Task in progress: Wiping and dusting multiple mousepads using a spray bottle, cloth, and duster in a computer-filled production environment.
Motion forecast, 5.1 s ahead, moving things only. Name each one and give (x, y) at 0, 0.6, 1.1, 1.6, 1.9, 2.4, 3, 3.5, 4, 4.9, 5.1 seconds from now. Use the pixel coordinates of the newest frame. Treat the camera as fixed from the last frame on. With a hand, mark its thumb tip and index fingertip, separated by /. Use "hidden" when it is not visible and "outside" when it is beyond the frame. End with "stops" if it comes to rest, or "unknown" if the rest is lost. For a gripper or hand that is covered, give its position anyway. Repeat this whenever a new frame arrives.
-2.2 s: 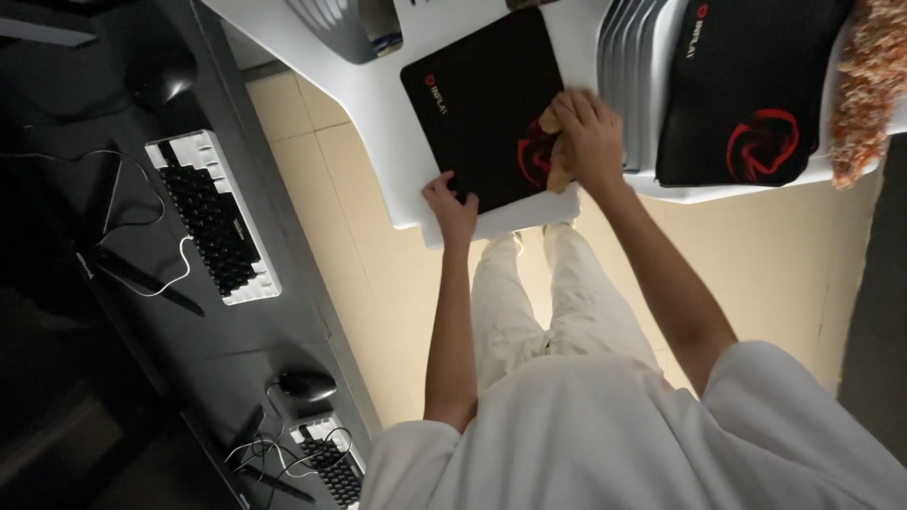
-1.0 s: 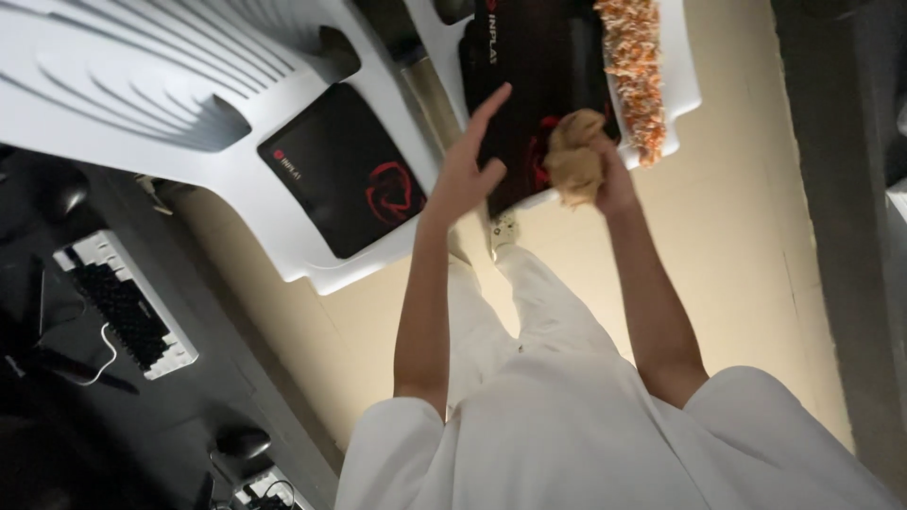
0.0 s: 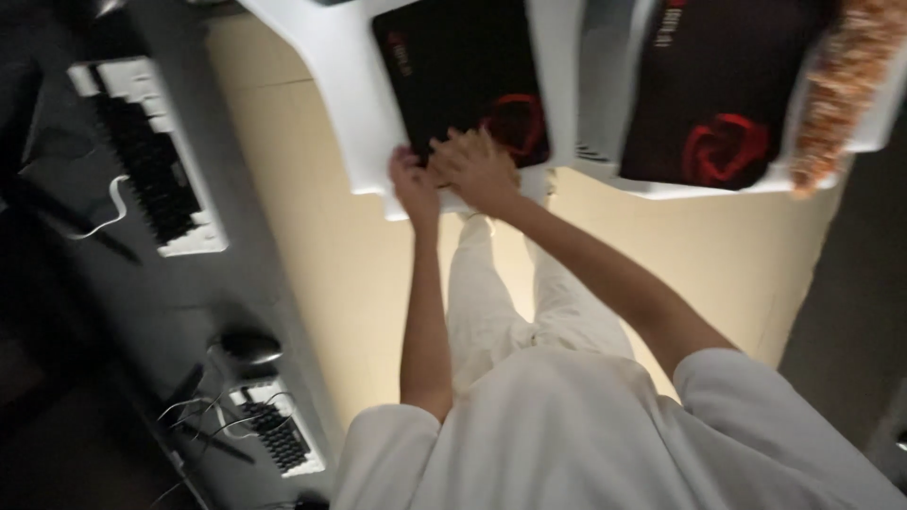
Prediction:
black mousepad with red swirl and white lettering: (461, 82) (461, 82) (461, 82) (461, 82) (461, 82) (488, 82) (725, 84) (733, 81) (736, 101) stops
tan cleaning cloth: (468, 153) (438, 120) (434, 130) (498, 31) (502, 132) (564, 181) (700, 178) (738, 168) (531, 135) (464, 105) (436, 27)
left hand: (417, 170)/(400, 146) (425, 164)/(402, 137) (436, 173)/(406, 132) (431, 168)/(406, 132) (439, 140)/(423, 133) (471, 124)/(462, 120) (675, 91)/(669, 79) (647, 111)/(649, 89) (458, 144)/(455, 125) (450, 164)/(430, 140) (447, 167)/(426, 141)
right hand: (445, 177)/(436, 156) (441, 136)/(424, 113) (439, 146)/(428, 128) (499, 19)/(506, 26) (500, 152)/(493, 137) (578, 147)/(560, 145) (723, 150)/(750, 112) (774, 132)/(783, 116) (525, 145)/(540, 102) (455, 136)/(439, 105) (453, 42)/(445, 30)

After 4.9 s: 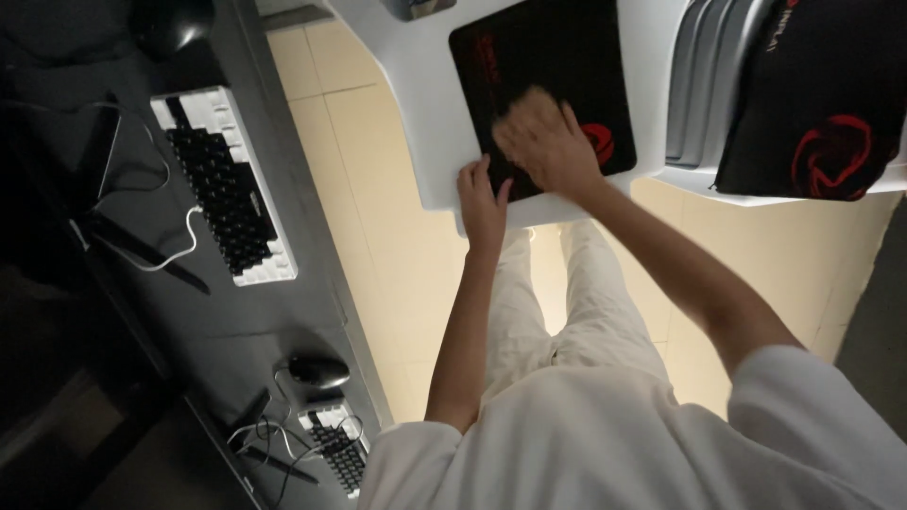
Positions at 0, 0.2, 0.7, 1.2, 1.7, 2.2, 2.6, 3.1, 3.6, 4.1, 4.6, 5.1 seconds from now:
black mousepad with solid red logo and red lettering: (544, 93) (544, 93) (544, 93) (544, 93) (687, 152) outside (799, 72) (771, 125) stops
tan cleaning cloth: (527, 120) (498, 38) (567, 159) (634, 80) (696, 245) (892, 179) (783, 184) (785, 189) (517, 165) (417, 54) (464, 141) (506, 217)
left hand: (507, 182)/(487, 156) (502, 183)/(481, 157) (507, 188)/(491, 158) (517, 169)/(499, 159) (695, 199)/(689, 129) (804, 63)/outside (710, 102)/(721, 64) (680, 138)/(693, 97) (462, 165)/(453, 142) (449, 190)/(422, 160) (452, 178)/(442, 153) (464, 191)/(453, 157)
right hand: (515, 152)/(500, 121) (517, 53)/(508, 40) (547, 187)/(547, 157) (620, 108)/(619, 81) (704, 207)/(697, 164) outside (812, 150)/(833, 118) (807, 147)/(830, 131) (510, 179)/(514, 140) (429, 111)/(422, 99) unknown

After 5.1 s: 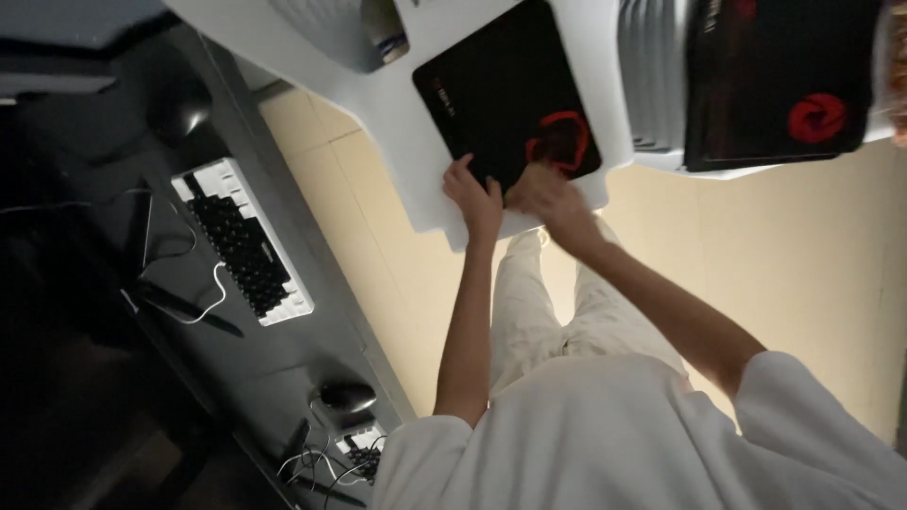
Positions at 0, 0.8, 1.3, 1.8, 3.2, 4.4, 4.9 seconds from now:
black mousepad with red swirl and white lettering: (506, 102) (688, 81) (740, 48) (762, 53) (762, 53) (762, 53) hidden
black mousepad with red swirl and white lettering: hidden (494, 110) (494, 110) (494, 110) (494, 110) (728, 148) (774, 94)
tan cleaning cloth: (527, 191) (734, 196) (791, 137) (537, 168) (522, 143) (732, 215) (789, 178)
left hand: (484, 180)/(466, 150) (728, 143)/(749, 42) (670, 114)/(683, 78) (484, 183)/(467, 165) (480, 190)/(448, 170) (670, 169)/(677, 141) (667, 123)/(648, 108)
right hand: (543, 207)/(524, 195) (723, 152)/(729, 104) (816, 93)/(814, 77) (536, 183)/(524, 161) (515, 160)/(496, 146) (748, 166)/(736, 150) (817, 133)/(810, 117)

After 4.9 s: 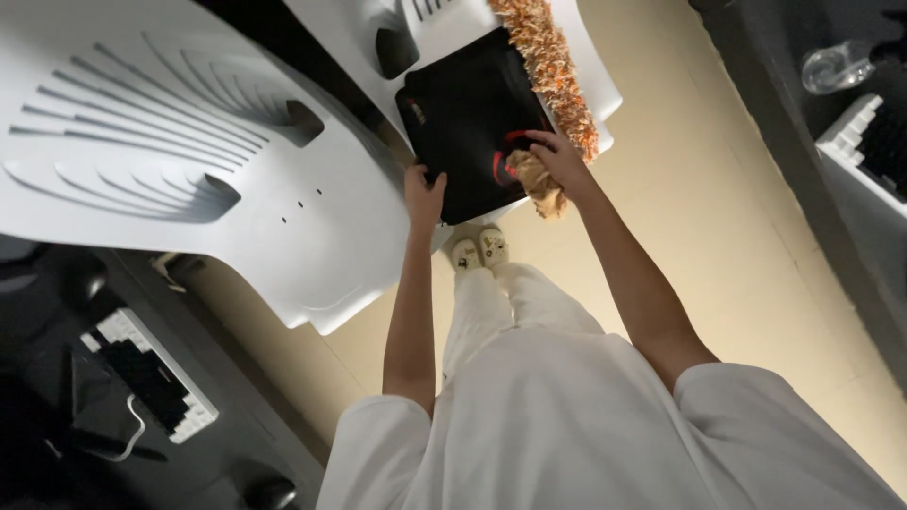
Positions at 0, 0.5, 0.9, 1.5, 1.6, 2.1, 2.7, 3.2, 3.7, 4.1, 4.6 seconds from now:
black mousepad with red swirl and white lettering: (475, 127) (456, 112) (454, 65) stops
tan cleaning cloth: (539, 181) (509, 169) (542, 152) (605, 70) (617, 54) (620, 37) (640, 10) (630, 6) outside outside outside
clear spray bottle with black trigger: (839, 67) (839, 67) (839, 67) (839, 67) (839, 67) outside (712, 90) (733, 91) (732, 105) (773, 49) (761, 34)
left hand: (442, 171)/(426, 164) (439, 157)/(414, 130) (532, 149)/(526, 131) (614, 40)/(604, 44) (622, 23)/(616, 32) (625, 18)/(616, 12) outside outside outside outside outside
right hand: (532, 143)/(527, 134) (509, 130)/(511, 126) (556, 145)/(561, 123) (681, 34)/(744, 0) (686, 14)/outside (704, 15)/outside (674, 82)/(673, 72) (691, 94)/(685, 82) (681, 114)/(677, 105) (686, 83)/(684, 61) (672, 77)/(670, 58)

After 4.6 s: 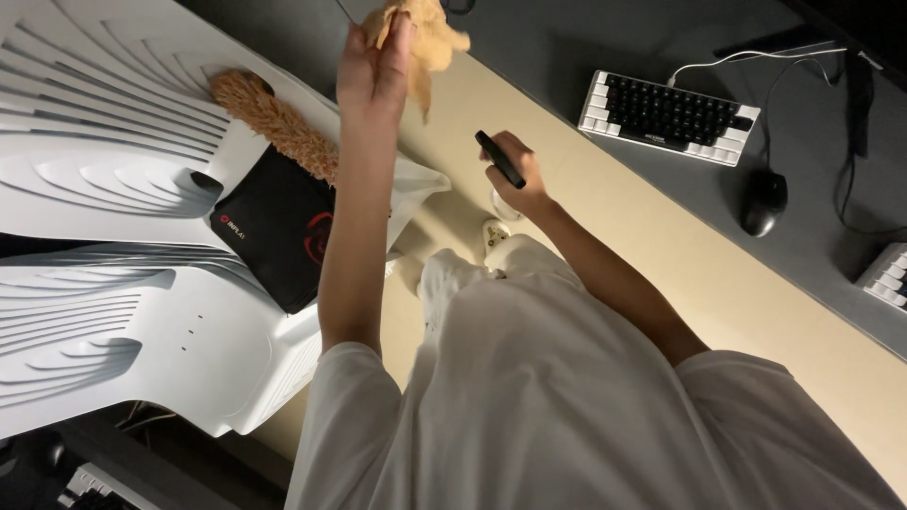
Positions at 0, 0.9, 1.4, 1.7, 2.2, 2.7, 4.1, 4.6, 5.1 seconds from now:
tan cleaning cloth: (422, 40) (457, 97) (481, 114) (486, 143) (417, 286) (337, 463) outside outside outside
clear spray bottle with black trigger: (505, 178) (522, 50) (537, 62) (537, 62) (537, 62) hidden hidden hidden hidden
black and white keyboard: (111, 492) (111, 492) (111, 492) (111, 492) (111, 492) (111, 492) (111, 492) (320, 507) outside
left hand: (358, 24)/(371, 26) (446, 63)/(461, 69) (489, 98)/(487, 97) (491, 138)/(487, 130) (395, 308)/(395, 297) (302, 497)/(307, 474) outside outside outside
right hand: (498, 168)/(487, 154) (508, 72)/(558, 13) (511, 70)/(559, 8) (505, 156)/(508, 112) (447, 275)/(436, 263) (319, 448)/(318, 434) outside outside outside

